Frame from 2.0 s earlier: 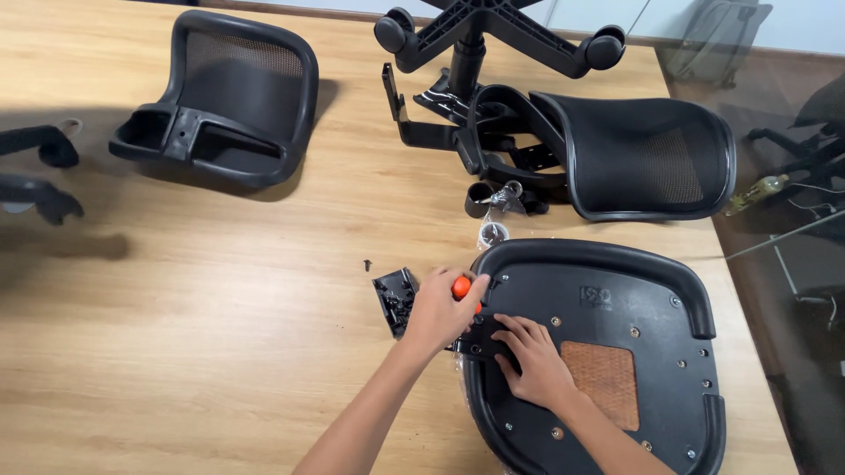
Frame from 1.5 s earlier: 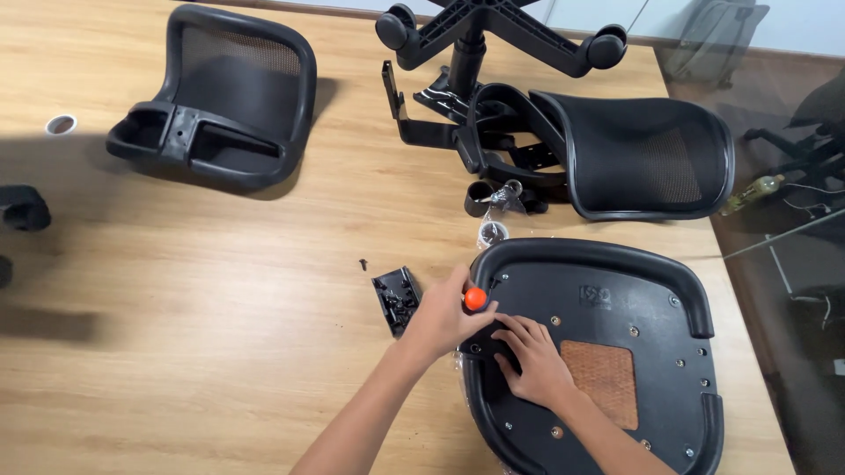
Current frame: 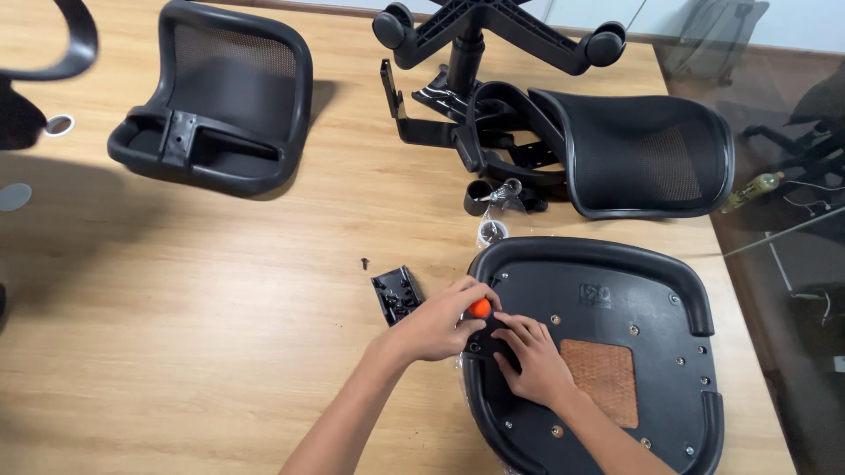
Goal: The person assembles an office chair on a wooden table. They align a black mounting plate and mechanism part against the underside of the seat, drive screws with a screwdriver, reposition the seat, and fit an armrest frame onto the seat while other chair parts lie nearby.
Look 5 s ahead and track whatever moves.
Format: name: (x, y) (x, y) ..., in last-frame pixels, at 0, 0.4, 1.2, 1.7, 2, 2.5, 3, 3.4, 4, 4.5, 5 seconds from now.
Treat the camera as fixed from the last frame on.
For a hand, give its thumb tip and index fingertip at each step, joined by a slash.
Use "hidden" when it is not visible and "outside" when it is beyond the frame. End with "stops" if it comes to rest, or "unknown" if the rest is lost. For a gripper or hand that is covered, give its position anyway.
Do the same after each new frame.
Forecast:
orange and blue screwdriver: (481, 310) (475, 297) (468, 294) (494, 298) (488, 301) (479, 304) (478, 301) (478, 297) (478, 298) (488, 302) hidden
left hand: (480, 329)/(494, 309) (472, 317)/(492, 298) (480, 291)/(463, 276) (503, 310)/(496, 273) (474, 341)/(511, 312) (471, 312)/(486, 285) (481, 303)/(496, 278) (496, 296)/(472, 260) (500, 316)/(484, 283) (484, 336)/(499, 310) (456, 326)/(466, 321)

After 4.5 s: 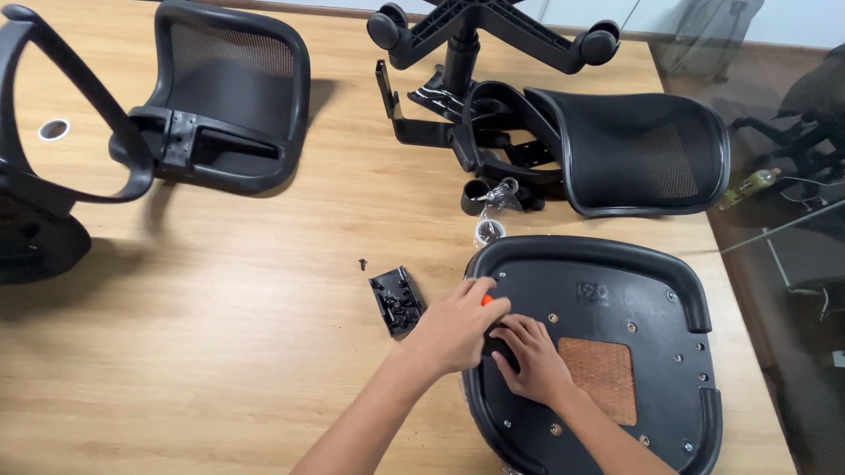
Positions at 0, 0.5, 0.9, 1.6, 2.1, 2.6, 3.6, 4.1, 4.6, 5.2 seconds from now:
orange and blue screwdriver: (486, 302) hidden hidden (475, 298) (468, 297) (468, 294) (488, 295) (487, 308) stops
left hand: (482, 336)/(498, 309) (455, 326)/(464, 321) (477, 309)/(467, 291) (484, 309)/(488, 275) (476, 302)/(469, 277) (461, 299)/(475, 275) (493, 309)/(491, 281) (466, 317)/(495, 303) (462, 319)/(496, 297) (469, 316)/(496, 289)
right hand: (495, 356)/(495, 334) (496, 356)/(495, 337) (497, 357)/(495, 337) (500, 356)/(500, 321) (504, 360)/(510, 318) stops

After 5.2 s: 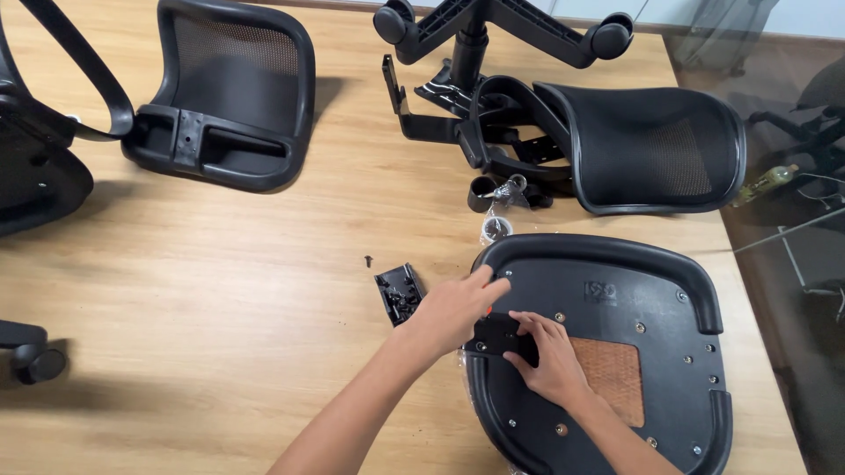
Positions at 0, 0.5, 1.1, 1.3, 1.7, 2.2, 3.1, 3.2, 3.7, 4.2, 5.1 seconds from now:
orange and blue screwdriver: (487, 305) (485, 287) (487, 287) (489, 307) (484, 297) (477, 284) (482, 288) (481, 294) (457, 277) (367, 283) (459, 301)
small black screw: (499, 279) (499, 279) (499, 279) (499, 279) (499, 279) (499, 279) (499, 279) (499, 279) (499, 279) (510, 275) (515, 329)
left hand: (473, 314)/(500, 287) (493, 308)/(498, 282) (498, 305)/(497, 281) (472, 321)/(499, 299) (490, 313)/(495, 280) (497, 304)/(483, 281) (492, 308)/(499, 282) (486, 313)/(491, 292) (463, 283)/(447, 268) (364, 273)/(356, 278) (454, 290)/(444, 290)
right hand: (508, 357)/(514, 311) (509, 357)/(513, 311) (509, 358)/(514, 311) (511, 358)/(515, 312) (510, 357)/(513, 311) (511, 356)/(514, 310) (510, 356)/(514, 309) (511, 356)/(514, 312) (508, 348)/(512, 316) (508, 288)/(518, 271) (521, 339)/(522, 317)

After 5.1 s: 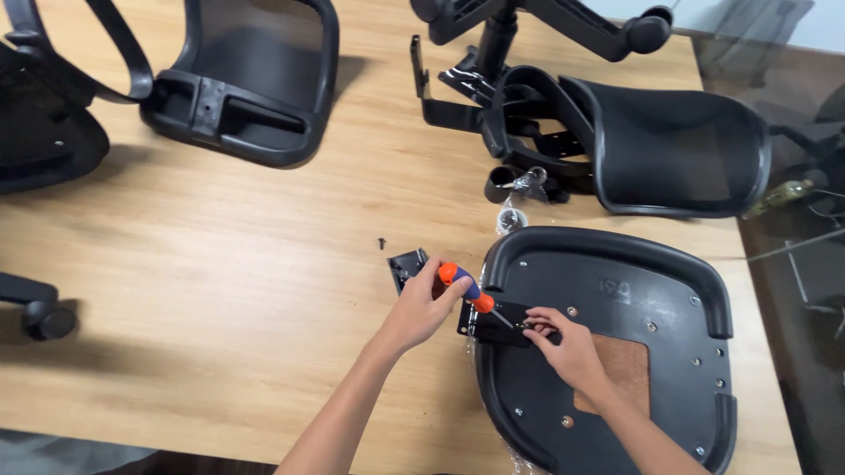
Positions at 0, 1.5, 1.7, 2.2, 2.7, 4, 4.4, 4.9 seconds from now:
orange and blue screwdriver: (471, 292) (503, 300) (509, 303) (513, 308) (505, 309) (491, 305) (496, 306) (514, 312)
left hand: (468, 280)/(456, 280) (510, 301)/(497, 286) (517, 308)/(501, 289) (524, 320)/(505, 296) (511, 314)/(497, 296) (495, 306)/(483, 292) (501, 310)/(487, 294) (522, 329)/(512, 302)
right hand: (527, 334)/(530, 312) (517, 335)/(519, 320) stops

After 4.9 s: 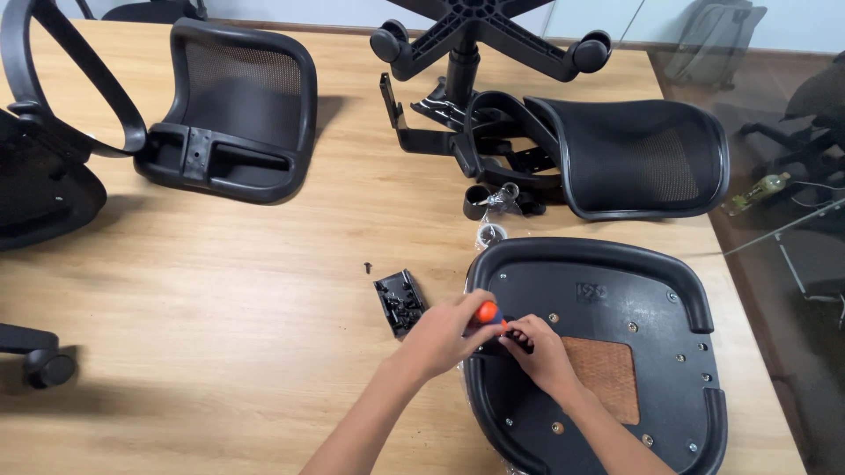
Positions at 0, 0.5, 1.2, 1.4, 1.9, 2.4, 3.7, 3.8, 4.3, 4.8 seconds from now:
orange and blue screwdriver: (492, 315) (515, 323) (518, 308) (512, 306) (521, 333) (501, 302) (512, 326) (514, 327) (511, 313) (510, 324)
left hand: (501, 331)/(490, 306) (509, 341)/(526, 317) (511, 325)/(527, 300) (522, 318)/(517, 286) (516, 348)/(530, 326) (505, 336)/(507, 306) (488, 345)/(518, 314) (498, 341)/(521, 312) (497, 347)/(522, 323) (500, 341)/(518, 302)

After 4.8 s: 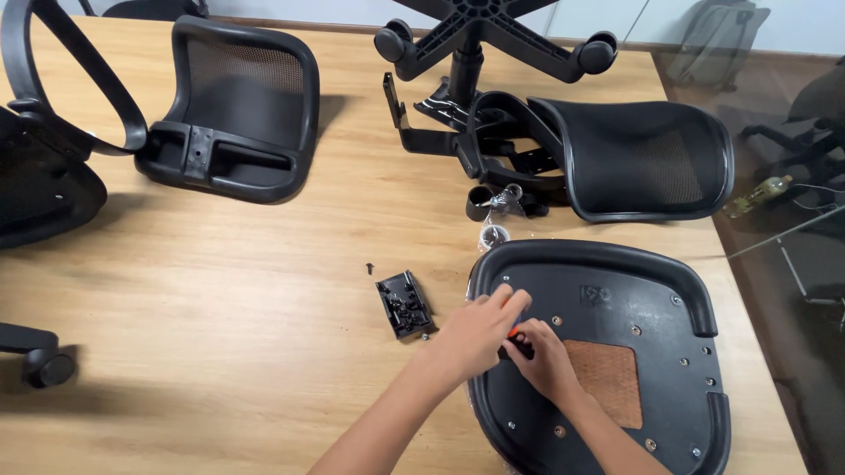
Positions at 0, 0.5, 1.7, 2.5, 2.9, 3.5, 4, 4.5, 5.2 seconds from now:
orange and blue screwdriver: (512, 329) (506, 307) (516, 317) (503, 316) (504, 316) (494, 321) (503, 322) (506, 321) (507, 311)
left hand: (502, 345)/(520, 306) (509, 327)/(525, 300) (516, 328)/(533, 306) (522, 330)/(501, 326) (513, 334)/(510, 303) (516, 333)/(519, 321) (498, 321)/(521, 310) (498, 316)/(532, 307) (494, 341)/(517, 318)

